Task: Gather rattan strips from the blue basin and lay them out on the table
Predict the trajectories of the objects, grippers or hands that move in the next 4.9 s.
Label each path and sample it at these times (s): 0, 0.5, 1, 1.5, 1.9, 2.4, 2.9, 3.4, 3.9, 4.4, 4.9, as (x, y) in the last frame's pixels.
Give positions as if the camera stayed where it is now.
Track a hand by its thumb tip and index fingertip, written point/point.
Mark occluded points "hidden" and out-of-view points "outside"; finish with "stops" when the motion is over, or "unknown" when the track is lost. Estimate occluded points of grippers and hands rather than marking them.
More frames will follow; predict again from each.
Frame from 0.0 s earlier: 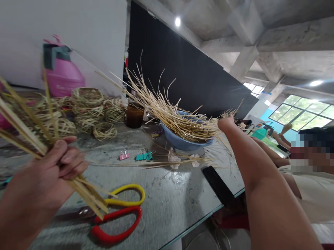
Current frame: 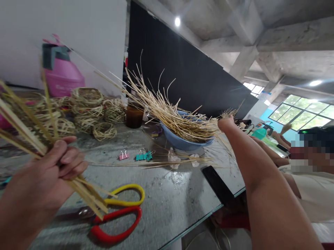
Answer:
bundle of rattan strips: (52, 154) (53, 154) (55, 154) (66, 147) (67, 154) (71, 154) (66, 155) (42, 154) (45, 154) (46, 156) (49, 154)
long thin rattan strip: hidden hidden (227, 127) (148, 115) (80, 102) (75, 122) (78, 151) hidden hidden hidden hidden
flat pale rattan strip: hidden hidden hidden hidden hidden hidden hidden hidden (165, 116) (191, 48) (204, 86)

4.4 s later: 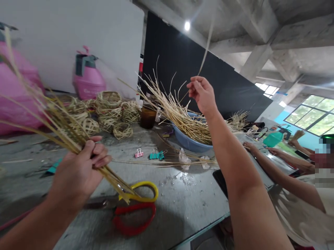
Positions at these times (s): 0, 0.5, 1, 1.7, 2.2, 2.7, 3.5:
bundle of rattan strips: (82, 149) (84, 148) (89, 151) (92, 150) (85, 148) (88, 149) (86, 151)
flat pale rattan strip: (206, 52) (216, 88) (170, 132) hidden hidden hidden hidden
thin curved rattan strip: hidden hidden hidden hidden (193, 133) (202, 124) (236, 87)
right hand: (189, 79)/(189, 83) (211, 116)/(205, 116) (207, 149)/(203, 154) (209, 143)/(209, 148) (194, 138)/(192, 136) (204, 126)/(202, 130) (267, 109)/(259, 110)

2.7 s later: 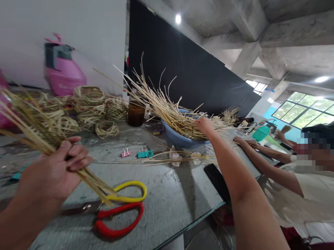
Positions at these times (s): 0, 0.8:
thin curved rattan strip: (193, 121) (225, 83)
right hand: (195, 122)/(193, 126) (253, 104)/(247, 105)

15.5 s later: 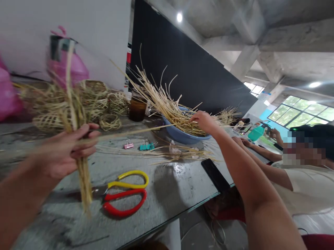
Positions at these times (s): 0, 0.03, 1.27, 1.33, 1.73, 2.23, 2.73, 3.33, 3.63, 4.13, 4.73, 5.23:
bundle of rattan strips: (79, 134) (79, 134) (87, 143) (90, 142) (90, 142) (90, 141) (99, 144) (100, 146) (97, 146) (93, 146) stops
small bunch of rattan strips: hidden hidden (108, 148) (110, 149) (114, 152) (117, 137) (128, 132) (125, 139) (124, 136) (122, 141) stops
right hand: (197, 121)/(189, 123) (199, 120)/(190, 122) (105, 142)/(110, 148) (106, 149)/(111, 155) (107, 153)/(117, 159) (111, 149)/(116, 152) (119, 144)/(124, 149) (120, 154)/(123, 156) (119, 149)/(121, 154) (106, 155)/(122, 157) (121, 151)/(124, 154) (108, 157)/(121, 157)

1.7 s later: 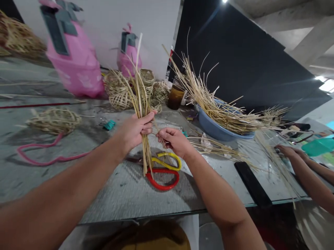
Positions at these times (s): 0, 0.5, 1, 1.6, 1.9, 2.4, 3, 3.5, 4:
bundle of rattan strips: (142, 119) (143, 118) (147, 122) (148, 124) (146, 123) stops
small bunch of rattan strips: (158, 132) (162, 118) (170, 116) (166, 122) (166, 120) (165, 124) (164, 124) (163, 123) (167, 124)
left hand: (156, 115)/(156, 113) (152, 110)/(158, 111) (155, 122)/(156, 118) (156, 122)/(157, 119) (159, 121)/(156, 119) stops
right hand: (154, 131)/(159, 138) (158, 128)/(160, 131) (163, 125)/(165, 131) (161, 135)/(163, 137) (161, 130)/(162, 135) (152, 133)/(162, 137) (162, 133)/(164, 135) (153, 135)/(162, 138) (160, 131)/(166, 136)

